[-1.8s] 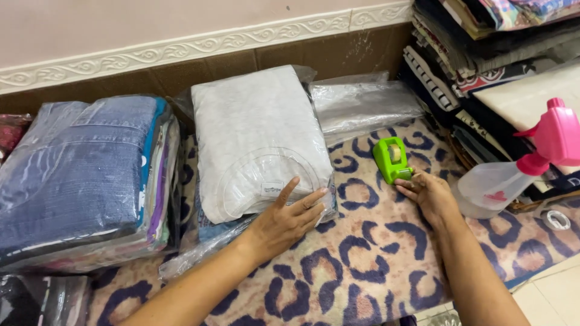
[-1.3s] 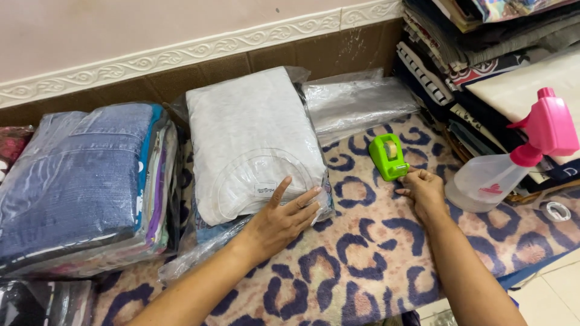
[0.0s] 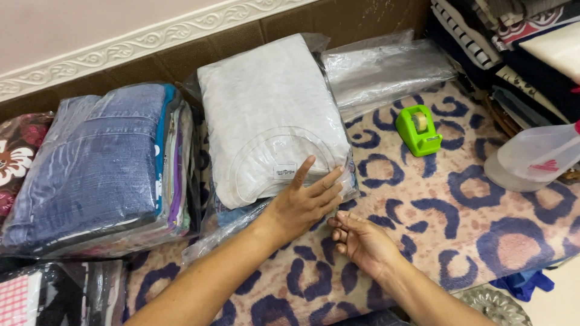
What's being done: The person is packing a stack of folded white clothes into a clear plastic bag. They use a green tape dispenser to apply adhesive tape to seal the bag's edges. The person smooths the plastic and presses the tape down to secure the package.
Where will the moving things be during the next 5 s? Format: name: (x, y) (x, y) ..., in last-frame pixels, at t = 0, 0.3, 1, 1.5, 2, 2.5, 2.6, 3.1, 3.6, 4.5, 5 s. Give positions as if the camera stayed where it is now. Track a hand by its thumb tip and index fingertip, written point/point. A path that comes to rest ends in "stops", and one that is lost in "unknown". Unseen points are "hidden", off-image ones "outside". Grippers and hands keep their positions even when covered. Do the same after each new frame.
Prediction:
left hand: (321, 202)/(342, 199) (325, 210)/(342, 194) (331, 192)/(340, 189) (325, 198)/(341, 192) (324, 199)/(341, 194) (316, 213)/(332, 198) (314, 214)/(334, 195) (329, 220)/(331, 197) (324, 207)/(331, 195) (323, 213)/(308, 216) (328, 221)/(313, 225)
right hand: (338, 216)/(338, 216) (332, 213)/(328, 217) (324, 207)/(320, 212) (342, 220)/(348, 204) (332, 208)/(339, 207) (338, 217)/(344, 220) (340, 218)/(345, 220) (333, 207)/(338, 202) (334, 200)/(352, 193) (328, 201)/(353, 181) (341, 192)/(328, 197)

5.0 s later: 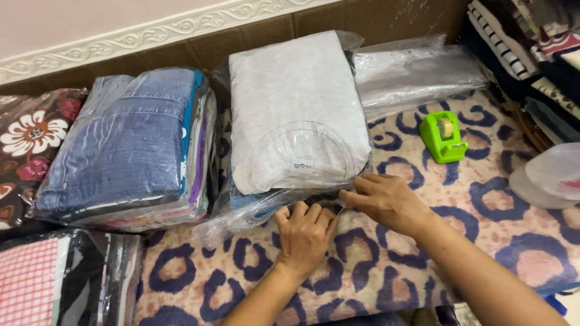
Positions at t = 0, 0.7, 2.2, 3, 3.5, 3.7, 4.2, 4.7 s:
left hand: (343, 218)/(328, 221) (331, 213)/(322, 214) (336, 234)/(337, 248) (389, 196)/(382, 208) (366, 197)/(368, 205) (377, 211)/(399, 220) (366, 247)/(373, 234) (360, 195)/(367, 195)
right hand: (359, 191)/(346, 195) (336, 207)/(322, 213) (352, 241)/(347, 240) (414, 238)/(415, 245) (473, 236)/(474, 244) (472, 244)/(468, 246) (446, 230)/(440, 227) (424, 247)/(420, 241)

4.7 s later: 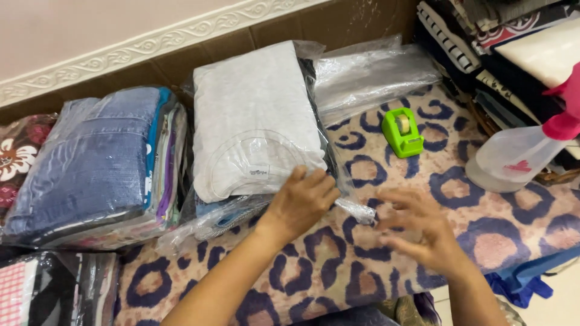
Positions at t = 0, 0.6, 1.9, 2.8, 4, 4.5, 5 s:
left hand: (322, 193)/(328, 192) (333, 191)/(334, 192) (338, 171)/(335, 175) (314, 184)/(305, 196) (312, 183)/(308, 193) (316, 184)/(311, 192) (313, 181)/(313, 192)
right hand: (379, 237)/(376, 231) (359, 227)/(354, 208) (322, 228)/(330, 207) (347, 220)/(344, 213) (315, 212)/(315, 206) (315, 215)/(317, 200) (317, 209)/(312, 203)

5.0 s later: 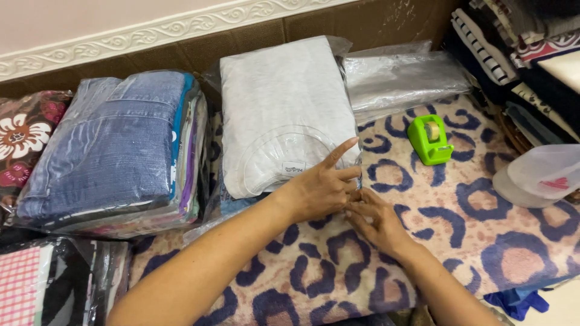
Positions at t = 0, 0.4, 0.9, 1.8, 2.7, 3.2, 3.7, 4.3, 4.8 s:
strip of clear adhesive tape: hidden hidden hidden hidden (438, 141) (446, 152) (452, 156) (371, 212) (327, 215)
left hand: (341, 186)/(340, 196) (320, 171)/(344, 159) (316, 175)/(342, 163) (334, 194)/(358, 186) (306, 195)/(352, 188) (306, 196)/(353, 188) (307, 192)/(355, 189) (329, 209)/(337, 188) (322, 210)/(329, 184)
right hand: (342, 214)/(337, 208) (335, 207)/(334, 199) (338, 201)/(334, 198) (341, 223)/(337, 194) (443, 142)/(443, 145) (453, 155)/(453, 153) (447, 159)/(450, 159) (372, 223)/(373, 218) (325, 219)/(331, 212)

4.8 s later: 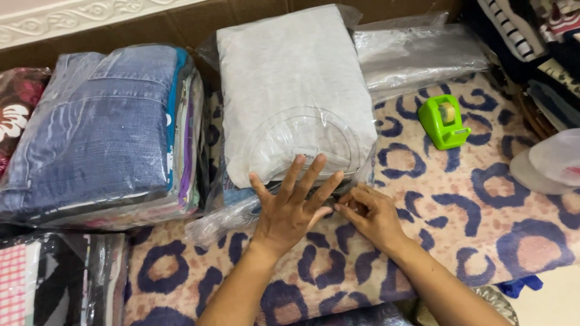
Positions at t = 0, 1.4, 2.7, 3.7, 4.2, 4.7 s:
clear plastic bag of folded clothes with white shirt on top: (295, 109) (297, 111) (288, 117) (295, 124) (293, 130) (287, 132)
strip of clear adhesive tape: (335, 205) (340, 192) hidden hidden hidden hidden
left hand: (331, 200)/(343, 174) (342, 184)/(339, 153) (210, 223)/(213, 201) (259, 261)/(261, 267) (226, 262)/(232, 253) (247, 245)/(242, 239)
right hand: (334, 208)/(340, 201) (346, 195)/(365, 200) (254, 211)/(255, 208) (293, 230)/(290, 238) (256, 218)/(228, 222) (237, 245)/(231, 243)

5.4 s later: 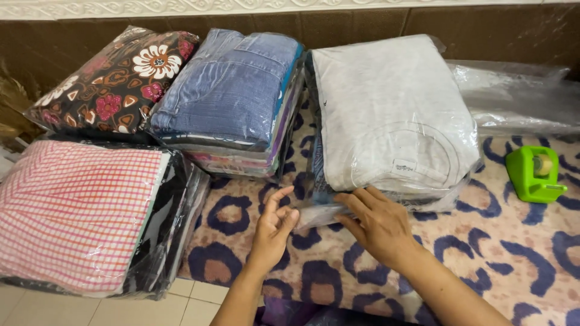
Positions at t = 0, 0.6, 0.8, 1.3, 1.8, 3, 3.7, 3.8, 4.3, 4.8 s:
left hand: (296, 211)/(293, 188) (305, 226)/(301, 223) (301, 226)/(298, 216) (270, 213)/(315, 188) (329, 207)/(321, 210) (349, 205)/(333, 200) (357, 187)/(345, 194) (357, 186)/(346, 194) (350, 207)/(346, 203) (348, 224)/(343, 216)
right hand: (334, 213)/(336, 198) (327, 212)/(327, 198) (312, 234)/(309, 209) (305, 231)/(300, 228) (346, 252)/(332, 237) (350, 223)/(361, 225) (353, 231)/(372, 214) (350, 227)/(370, 211) (363, 222)/(373, 217) (360, 218)/(360, 221)

